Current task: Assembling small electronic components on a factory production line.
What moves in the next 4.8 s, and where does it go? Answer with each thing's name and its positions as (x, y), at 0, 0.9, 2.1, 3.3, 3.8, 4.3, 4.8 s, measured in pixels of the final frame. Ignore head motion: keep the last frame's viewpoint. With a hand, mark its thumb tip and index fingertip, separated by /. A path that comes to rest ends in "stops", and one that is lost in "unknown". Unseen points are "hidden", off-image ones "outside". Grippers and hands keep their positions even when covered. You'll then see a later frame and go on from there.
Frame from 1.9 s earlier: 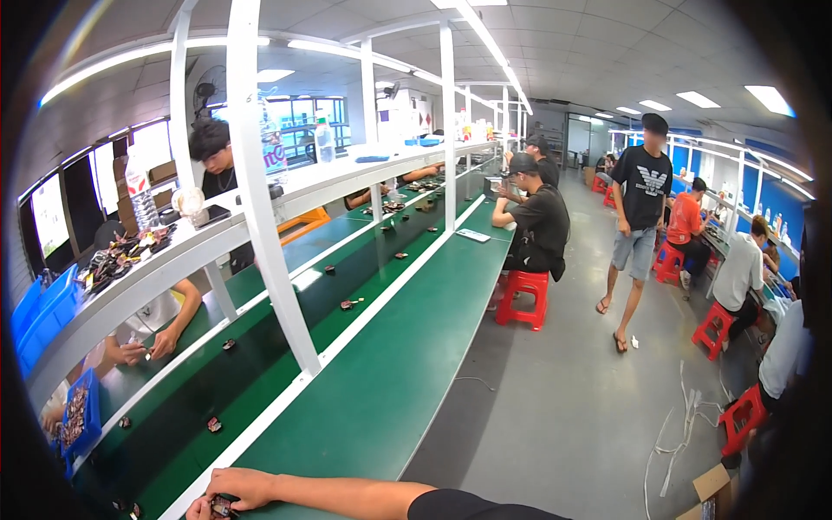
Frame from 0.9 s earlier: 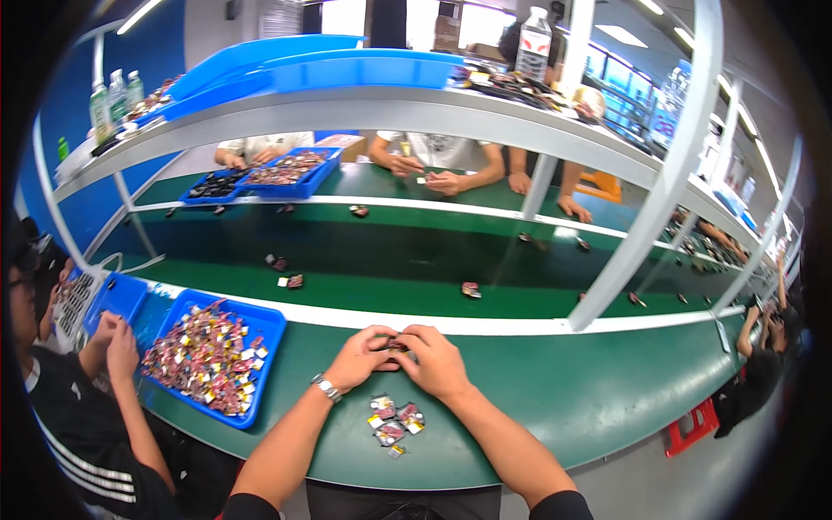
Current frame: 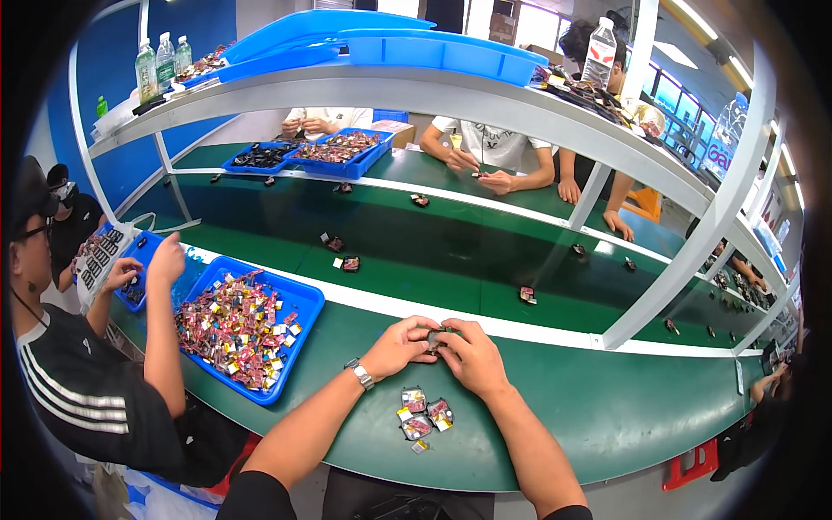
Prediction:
right hand: (443, 350)/(444, 340) (447, 351)/(447, 344) (436, 351)/(433, 345) (424, 348)/(424, 338) (426, 349)/(423, 339) (435, 343)/(435, 335) (432, 343)/(435, 335)

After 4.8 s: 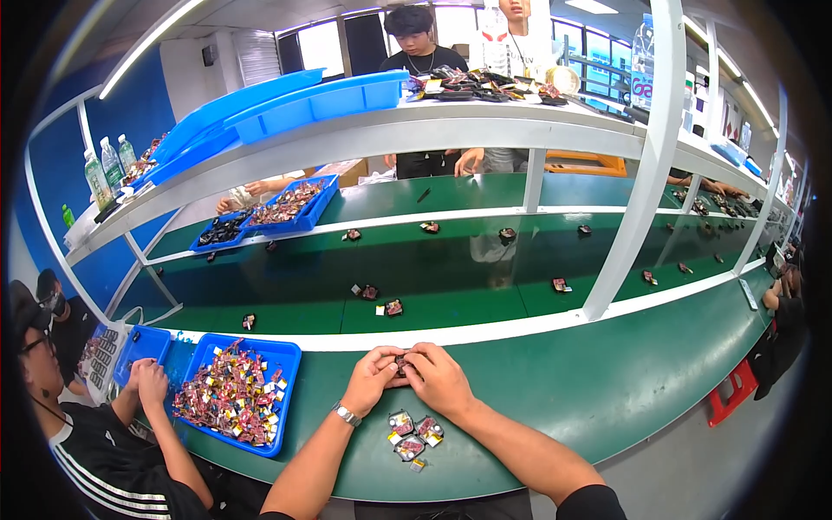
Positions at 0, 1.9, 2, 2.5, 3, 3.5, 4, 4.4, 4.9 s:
small black casing with circuit board: (402, 364) (417, 364) (419, 364) (401, 367) (480, 332) (543, 299) stops
small black casing with circuit board: (391, 308) (391, 308) (391, 308) (391, 308) (391, 308) (433, 328) (410, 377) stops
left hand: (396, 364)/(402, 352) (395, 370)/(398, 357) (395, 370)/(399, 357) (397, 367)/(400, 351) (402, 364)/(404, 349) (394, 358)/(397, 348) (403, 367)/(416, 357) (404, 375)/(413, 358) (407, 382)/(417, 360)
right hand: (408, 368)/(409, 359) (404, 371)/(411, 368) (406, 373)/(411, 369) (404, 380)/(406, 360) (459, 306)/(475, 286) (441, 334)/(450, 310) (427, 383)/(413, 360) (420, 384)/(415, 375) (417, 381)/(417, 376)

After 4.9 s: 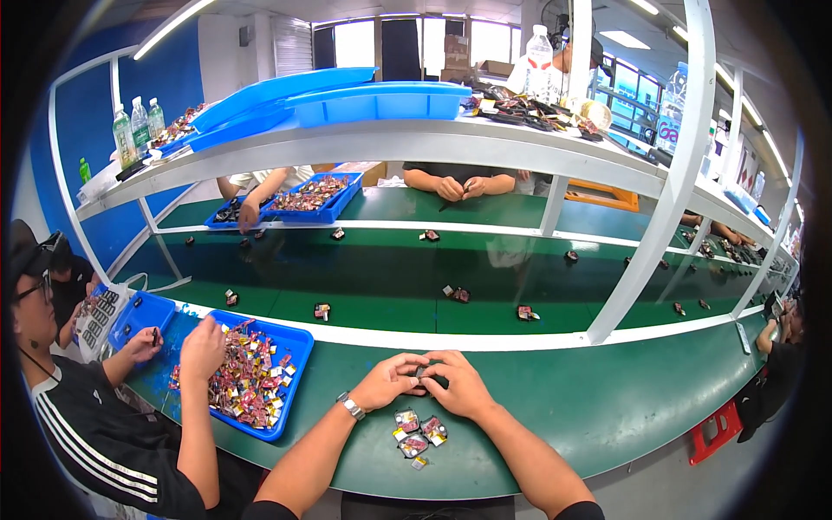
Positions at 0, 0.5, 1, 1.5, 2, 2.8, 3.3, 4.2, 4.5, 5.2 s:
small black casing with circuit board: (422, 374) (423, 376) (427, 372) (425, 378) (434, 376) (440, 375) (425, 364) (421, 366) (413, 369) (439, 371)

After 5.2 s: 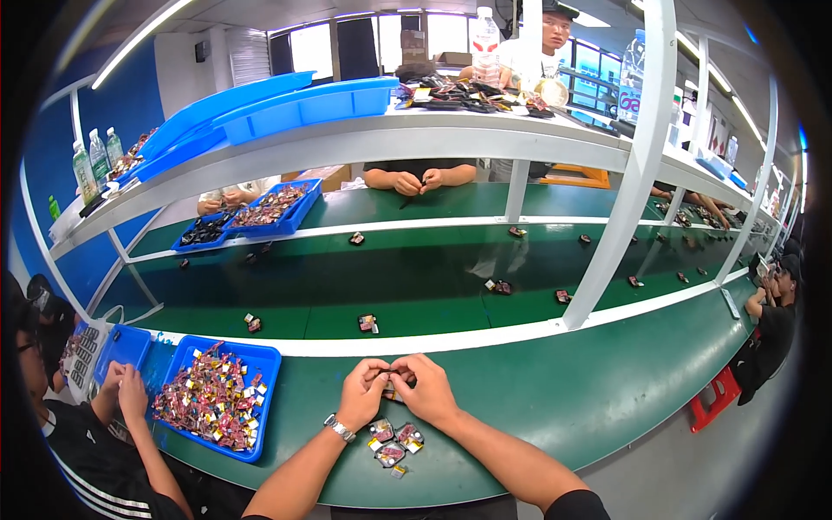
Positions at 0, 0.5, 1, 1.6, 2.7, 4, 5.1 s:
small black casing with circuit board: (391, 383) (443, 321) (537, 309) stops
small black casing with circuit board: (501, 287) (501, 287) (514, 285) (423, 368) (385, 381) (389, 385) (396, 382)
right hand: (396, 376)/(397, 367) (456, 309)/(460, 304) (508, 294)/(518, 276) (427, 375)/(428, 337) (400, 390)/(401, 383) (393, 396)/(390, 389) (383, 391)/(378, 382)

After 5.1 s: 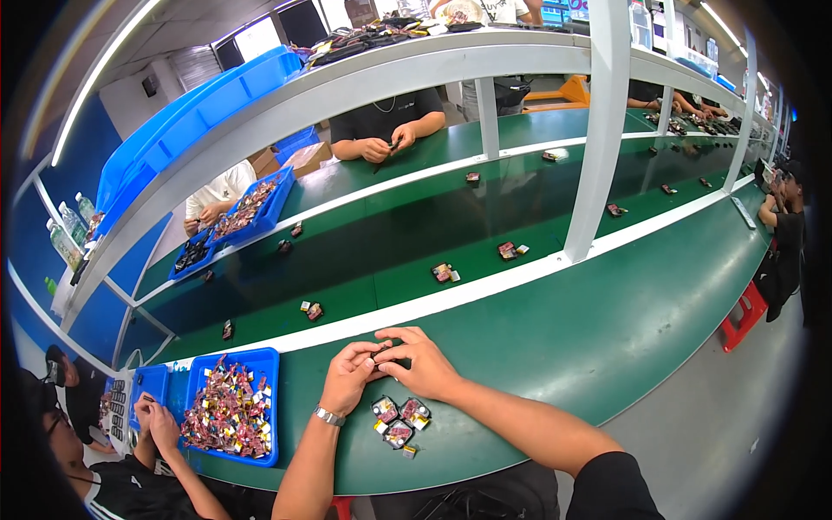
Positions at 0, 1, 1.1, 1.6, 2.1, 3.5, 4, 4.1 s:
right hand: (383, 367)/(376, 358) (386, 370)/(378, 359) (384, 369)/(376, 358) (390, 353)/(387, 346) (393, 350)/(391, 342) (397, 354)/(393, 349) (393, 349)/(388, 341) (394, 348)/(390, 340)

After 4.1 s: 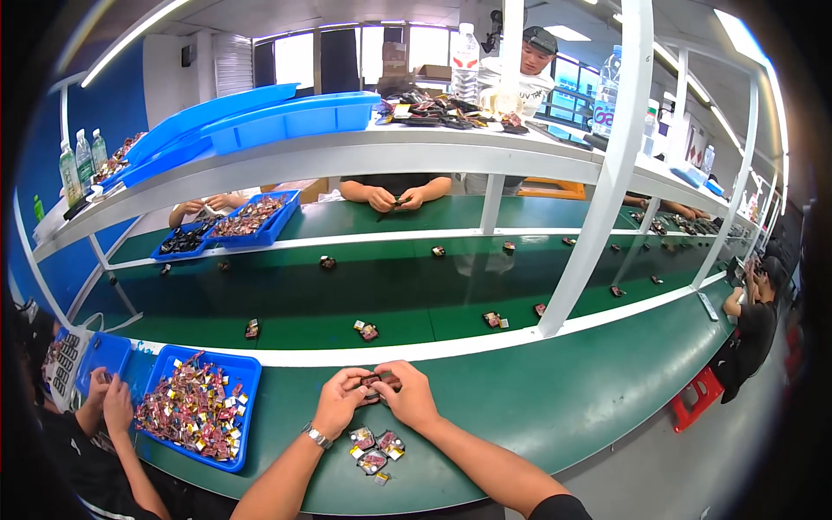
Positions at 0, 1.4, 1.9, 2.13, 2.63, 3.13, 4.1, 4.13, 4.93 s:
small black casing with circuit board: (372, 386) (479, 321) stops
small black casing with circuit board: (494, 320) (518, 314) (501, 321) (447, 358) (355, 394) (346, 382) (347, 388) stops
left hand: (365, 388)/(369, 374) (337, 381)/(336, 370) (351, 385)/(357, 379) (348, 374)/(358, 375) (347, 377)/(361, 375) (355, 379)/(364, 360) (361, 393)/(368, 370) (361, 393)/(368, 370) (357, 384)/(364, 371)
right hand: (377, 384)/(376, 375) (481, 312)/(496, 304) (465, 322)/(483, 306) (414, 365)/(424, 331) (374, 397)/(364, 372) (375, 388)/(374, 375) (373, 389)/(371, 385) stops

